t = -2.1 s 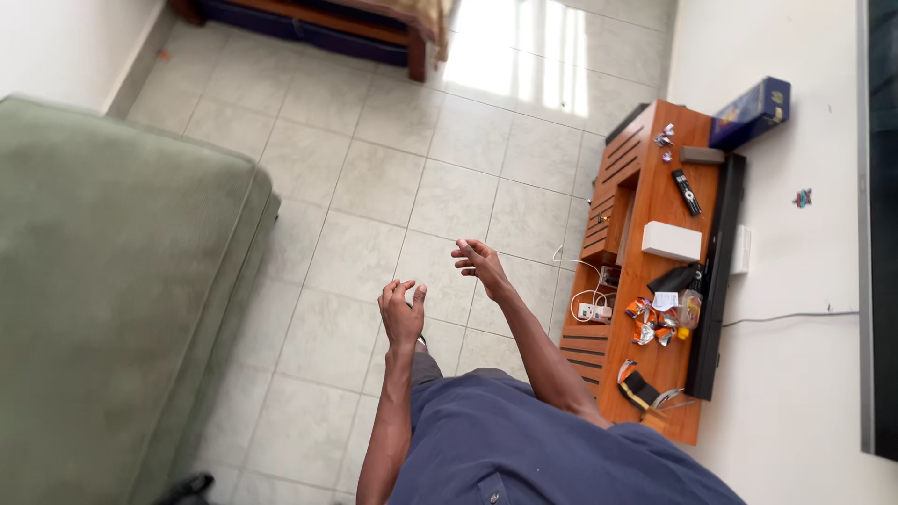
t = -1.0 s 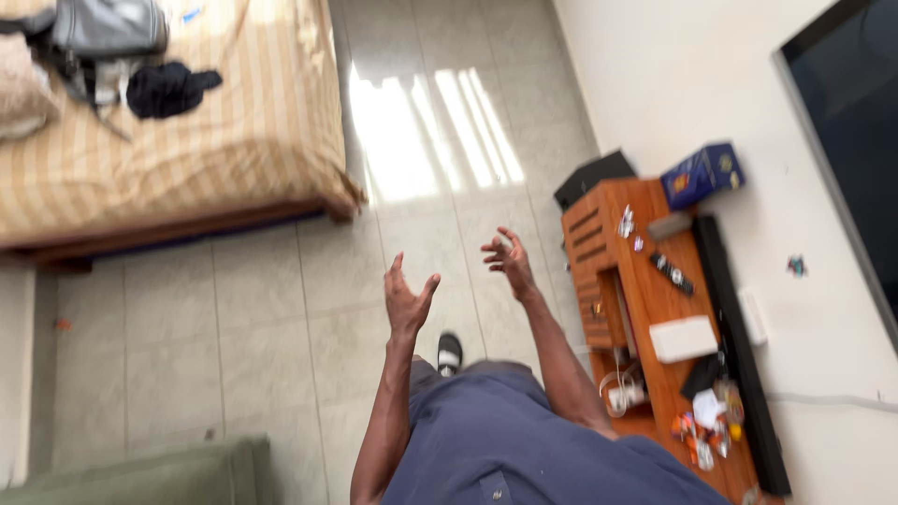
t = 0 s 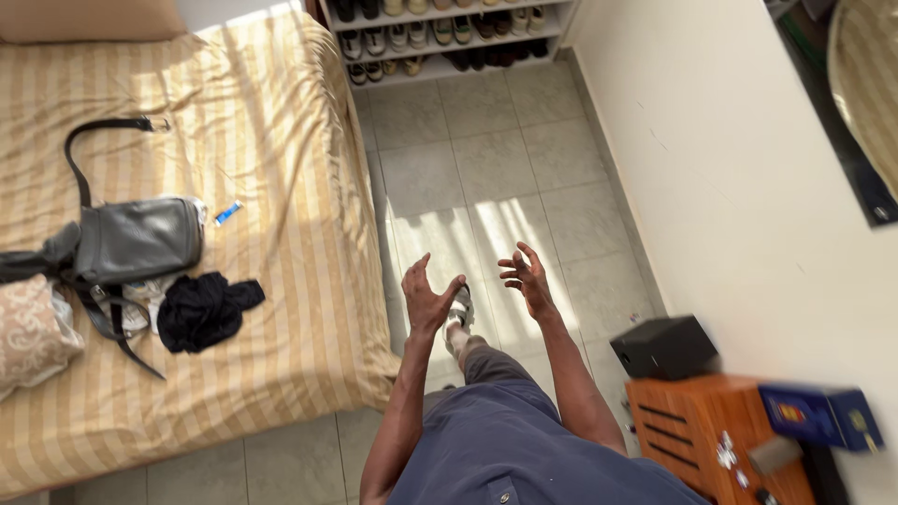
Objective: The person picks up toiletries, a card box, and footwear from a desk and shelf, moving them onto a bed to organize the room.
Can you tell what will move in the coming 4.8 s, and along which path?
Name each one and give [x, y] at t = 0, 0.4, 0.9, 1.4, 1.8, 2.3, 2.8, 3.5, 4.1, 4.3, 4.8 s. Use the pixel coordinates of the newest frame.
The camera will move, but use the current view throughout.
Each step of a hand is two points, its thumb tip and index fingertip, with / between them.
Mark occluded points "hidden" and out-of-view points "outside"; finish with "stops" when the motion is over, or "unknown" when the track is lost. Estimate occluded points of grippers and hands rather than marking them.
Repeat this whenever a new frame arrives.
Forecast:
blue lotion bottle: hidden hidden hidden outside outside outside outside outside [185, 144] stops
black deodorant bottle: hidden hidden outside outside outside outside outside outside [223, 123] stops
small white roll-on deodorant: hidden hidden outside outside outside outside outside [264, 2] [173, 103] stops
pale green deodorant stick: hidden hidden outside outside outside outside outside outside [153, 108] stops
left hand: [466, 280]/[427, 257] [425, 158]/[389, 143] [389, 49]/[359, 44] outside outside outside outside outside [223, 43]/[217, 71] outside/[255, 1] outside
right hand: [516, 256]/[518, 244] [465, 119]/[472, 119] outside/[406, 1] outside outside outside outside outside [217, 21]/[205, 12] outside outside

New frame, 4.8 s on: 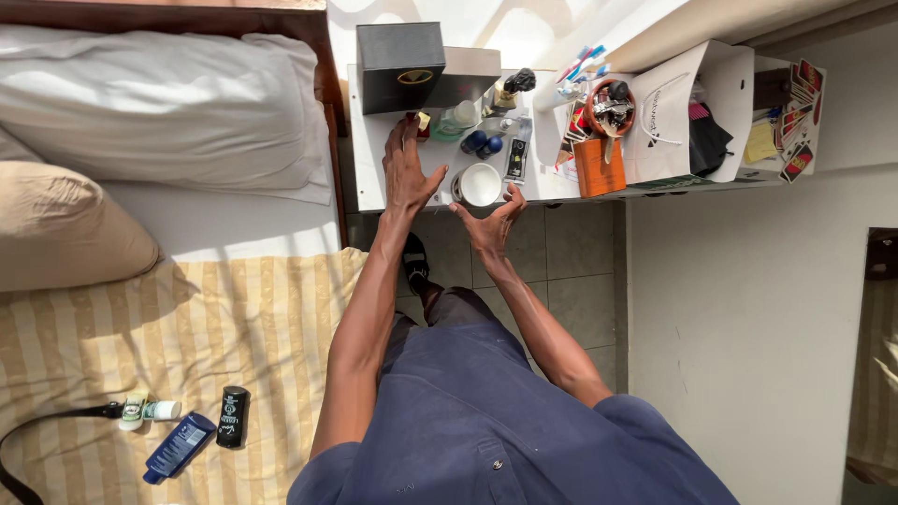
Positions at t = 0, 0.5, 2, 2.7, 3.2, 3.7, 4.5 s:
beige mug with white inside: [478, 187] [475, 187] [331, 267] [236, 332] [197, 355] stops
green mouthwash bottle: [455, 121] [462, 124] [286, 248] [207, 378] [172, 373] stops
red perfume bottle with gold cap: [420, 123] [435, 129] hidden [245, 376] [238, 375] [227, 370] [227, 370]
small dark blue roll-on: [474, 142] [474, 142] [300, 256] [179, 403] stops
small dark blue roll-on: [491, 146] [491, 146] [312, 239] [136, 385] stops
left hand: [445, 168]/[415, 119] [463, 147]/[446, 124] [306, 272]/[284, 239] [220, 378]/[217, 377] [209, 380]/[221, 378] [308, 284]/[309, 286] [312, 275]/[327, 280]
right hand: [453, 207]/[511, 184] [459, 215]/[512, 147] [351, 289]/[302, 227] [217, 360]/[229, 322] [226, 352]/[232, 316] [319, 276]/[326, 250] [319, 279]/[322, 271]

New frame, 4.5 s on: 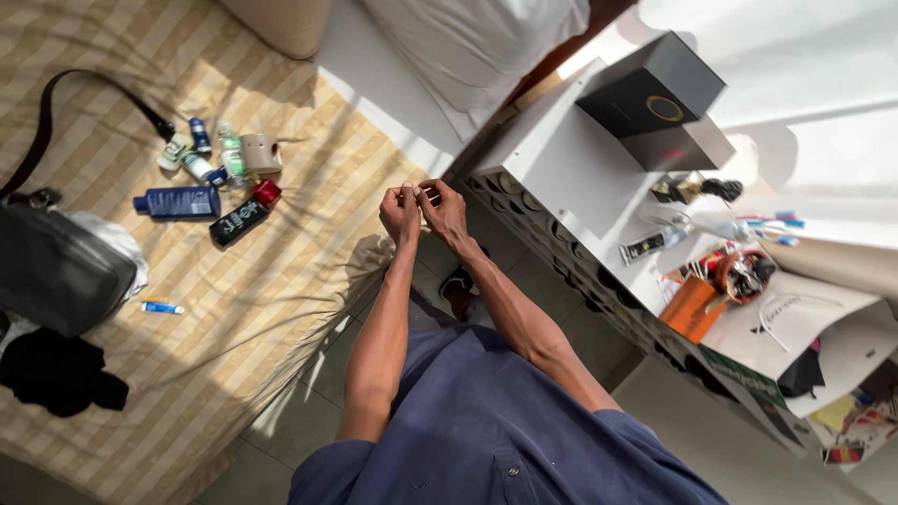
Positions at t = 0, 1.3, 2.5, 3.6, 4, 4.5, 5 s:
beige mug with white inside: [261, 154] [235, 145] [255, 137] stops
black box with gold ring: [651, 87] [651, 87] [651, 87] [623, 92] [462, 97] [242, 130] [190, 95]
silver box with red logo: [681, 146] [681, 146] [681, 146] [660, 124] [520, 68] [301, 58] [211, 60]
left hand: [407, 183]/[411, 198] [230, 156]/[221, 157] [372, 151]/[361, 150] [618, 123]/[612, 57] [475, 122]/[438, 80] [216, 137]/[231, 165] [135, 103]/[173, 124]
right hand: [415, 190]/[420, 187] [263, 159]/[267, 144] [377, 151]/[384, 148] [647, 143]/[673, 112] [524, 90]/[542, 52] [306, 43]/[324, 46] [292, 66]/[323, 69]

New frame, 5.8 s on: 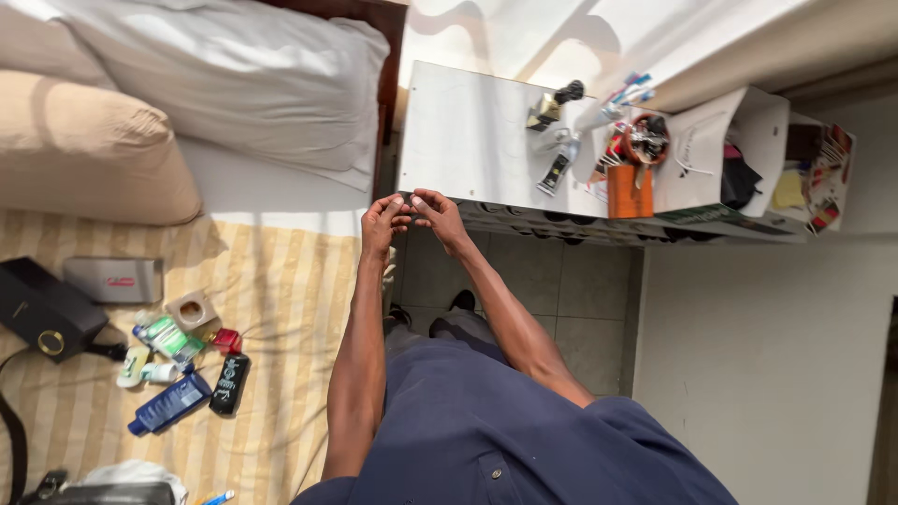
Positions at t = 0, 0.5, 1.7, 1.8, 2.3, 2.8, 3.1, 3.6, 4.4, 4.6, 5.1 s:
black and gold perfume bottle with ornate cap: [553, 105] [553, 105] [555, 99] [548, 101] [467, 144] [328, 350] [287, 453] [219, 479] [141, 440] stops
clear glass perfume bottle: [551, 140] [551, 140] [563, 122] [559, 125] [490, 165] [363, 351] [321, 446] [252, 468] [235, 450] stops
clear cup of toothbrushes: [610, 107] [610, 107] [593, 100] [581, 102] [502, 127] [349, 319] [298, 415] [224, 457] [195, 421] stops
left hand: [398, 197]/[401, 194] [560, 199]/[526, 149] [578, 122]/[544, 90] [575, 124]/[541, 97] [510, 158]/[471, 147] [376, 338]/[325, 362] [329, 434]/[283, 474] [257, 457]/[225, 488] [232, 471]/[246, 474] [262, 450]/[266, 442] [367, 372]/[361, 363]
right hand: [419, 199]/[417, 192] [569, 204]/[580, 196] [566, 127]/[568, 104] [558, 130]/[557, 108] [499, 160]/[481, 135] [370, 333]/[325, 288] [330, 416]/[278, 401] [254, 455]/[221, 444] [222, 447]/[210, 411] [245, 452]/[238, 413] [370, 368]/[378, 333]

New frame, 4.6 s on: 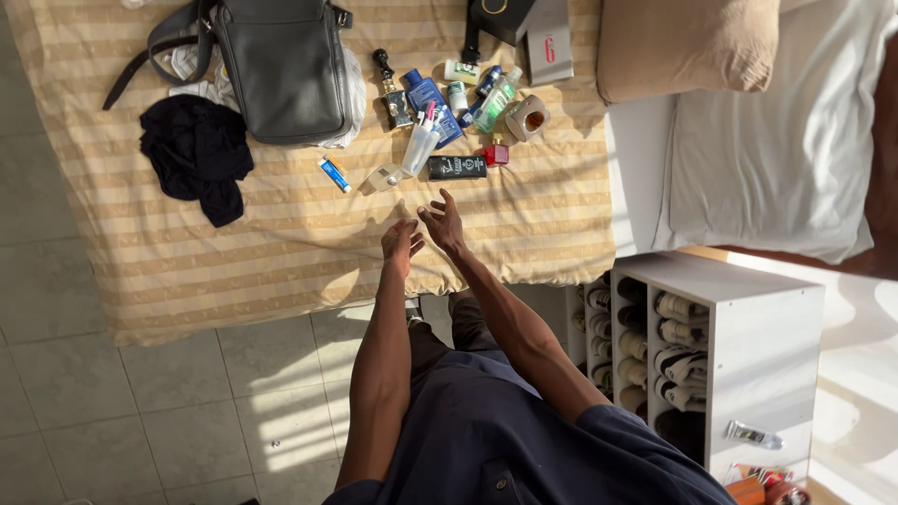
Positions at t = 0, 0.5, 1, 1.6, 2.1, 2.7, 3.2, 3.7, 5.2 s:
black and silver toothpaste tube: [754, 435] [754, 435] [754, 435] [765, 440] [787, 475] [803, 474] [797, 475] [688, 393] [505, 165]
terracotta bowl of trinkets: [783, 501] [783, 501] [783, 501] [783, 501] [784, 502] [798, 489] [805, 478] [717, 378] [523, 164]
orange wooden box: [730, 497] [730, 497] [730, 497] [725, 485] [712, 475] [732, 489] [736, 485] [700, 413] [568, 179]
left hand: [414, 219]/[410, 215] [528, 308]/[522, 294] [651, 464]/[652, 448] [748, 442]/[773, 419] [784, 485]/[777, 469] [797, 477]/[791, 465] [794, 469]/[788, 461] [694, 374]/[683, 368] [506, 167]/[495, 164]
right hand: [418, 206]/[442, 185] [544, 315]/[562, 307] [670, 487]/[667, 487] outside outside outside [722, 486]/outside [677, 427]/[737, 435] [546, 186]/[594, 174]

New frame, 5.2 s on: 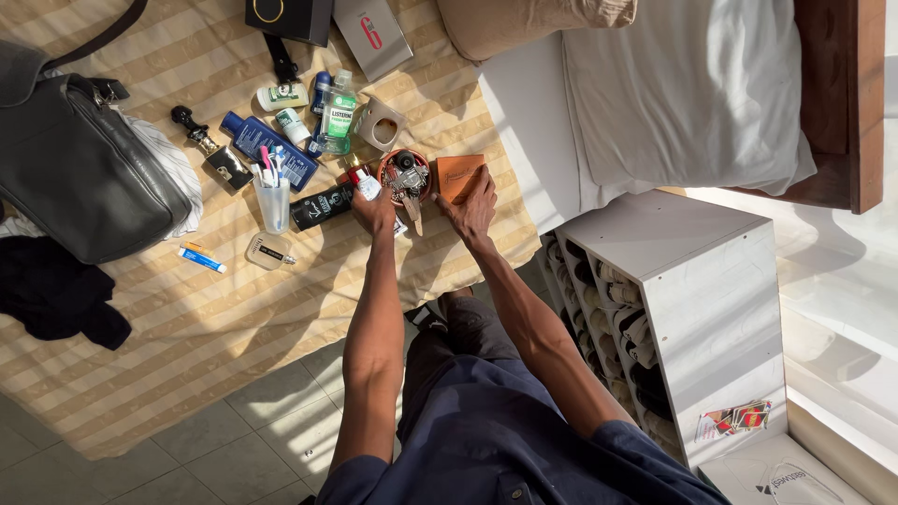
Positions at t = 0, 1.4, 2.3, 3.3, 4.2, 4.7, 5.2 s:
black and silver toothpaste tube: [376, 196] [359, 209] stops
bunch of UNO cards with leaflet: [735, 419] [735, 419] [736, 424] [845, 489] [798, 502] [721, 462] [525, 413]
white and green paper bag: [779, 480] [779, 480] [779, 480] [779, 480] [779, 475] [702, 435] [521, 387]
left hand: [387, 186]/[375, 186] [519, 368]/[523, 352] [719, 448]/[727, 426] outside outside outside/[695, 487] [506, 476]/[500, 460]
right hand: [433, 199]/[485, 164] [542, 403]/[582, 396] [704, 455]/[712, 452] outside outside outside/[756, 492] [563, 442]/[564, 417]

